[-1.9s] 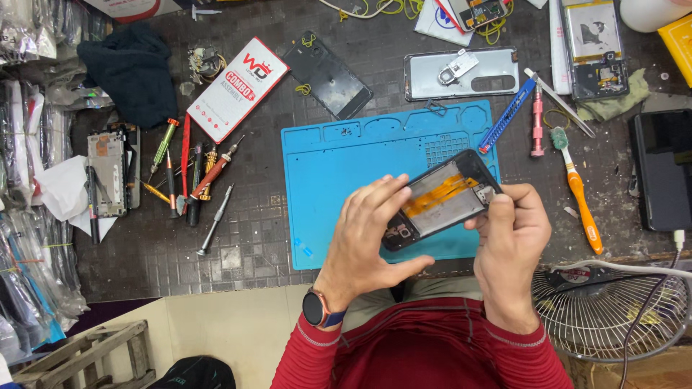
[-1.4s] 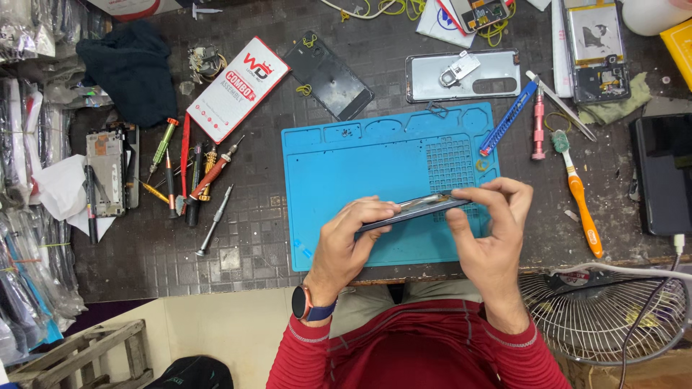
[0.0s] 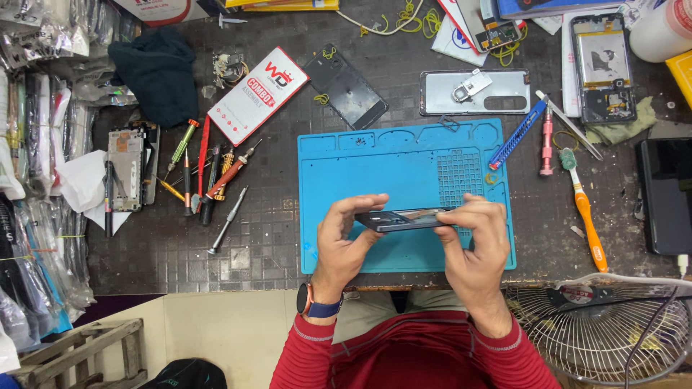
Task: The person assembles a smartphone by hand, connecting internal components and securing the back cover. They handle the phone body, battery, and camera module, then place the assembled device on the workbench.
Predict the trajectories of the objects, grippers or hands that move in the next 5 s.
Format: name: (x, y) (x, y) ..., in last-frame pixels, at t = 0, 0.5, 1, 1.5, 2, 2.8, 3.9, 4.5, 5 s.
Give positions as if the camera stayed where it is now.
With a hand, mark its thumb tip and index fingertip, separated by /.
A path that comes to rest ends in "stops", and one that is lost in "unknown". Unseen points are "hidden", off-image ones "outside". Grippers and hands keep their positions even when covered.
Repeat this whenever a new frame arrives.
black smartphone with open back: (409, 219) (421, 234) (390, 221) (403, 216) (401, 217) (388, 213) (387, 207) (395, 206) (388, 197)
small black SIM tray: (450, 123) (450, 123) (450, 123) (450, 123) (450, 123) (450, 123) (442, 118) (456, 138) (472, 159)
left hand: (385, 228)/(373, 205) (389, 236)/(386, 225) (393, 230)/(411, 216) (370, 217)/(374, 199) (360, 216)/(372, 204) (368, 218)/(356, 187) (359, 210)/(356, 189) (366, 215)/(364, 195) (358, 214)/(350, 203)
right hand: (432, 224)/(443, 218) (432, 232)/(442, 225) (428, 235)/(451, 212) (442, 220)/(443, 212) (426, 227)/(429, 205) (401, 220)/(404, 211) (443, 121)/(452, 114) (459, 145)/(460, 130) (472, 164)/(474, 143)

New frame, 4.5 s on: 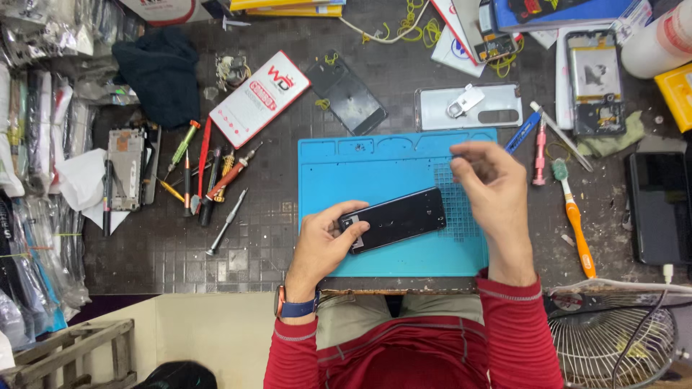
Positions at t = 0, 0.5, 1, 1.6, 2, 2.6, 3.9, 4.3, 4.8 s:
small black SIM tray: (450, 156) (465, 176) (454, 187) (458, 190) (462, 176) (447, 188) (453, 201) (454, 200) hidden
left hand: (363, 227)/(362, 209) (356, 226)/(348, 215) (358, 229)/(350, 218) (355, 227)/(350, 214) (355, 224)/(351, 211) (357, 226)/(353, 211) (360, 226)/(354, 213) stops
right hand: (452, 163)/(453, 149) (465, 180)/(466, 161) (462, 180)/(466, 172) (466, 181)/(464, 178) (468, 185)/(465, 180) (454, 192)/(456, 178) (455, 205)/(458, 196) (452, 203)/(453, 195) (450, 208)/(454, 203)

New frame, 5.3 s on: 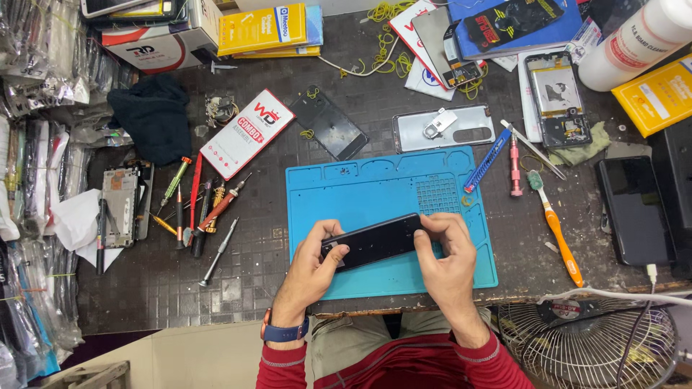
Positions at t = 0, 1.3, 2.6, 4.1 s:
black smartphone with open back: (372, 242) (378, 233) (373, 239) (376, 227)
pink precision screwdriver: (515, 166) (515, 166) (534, 168) (459, 107)
left hand: (346, 245)/(342, 236) (347, 259)/(345, 250) (339, 257)/(337, 236) (331, 151)/(330, 144)
right hand: (419, 233)/(421, 222) (431, 238)/(426, 239) (557, 185)/(561, 186) (463, 95)/(470, 88)

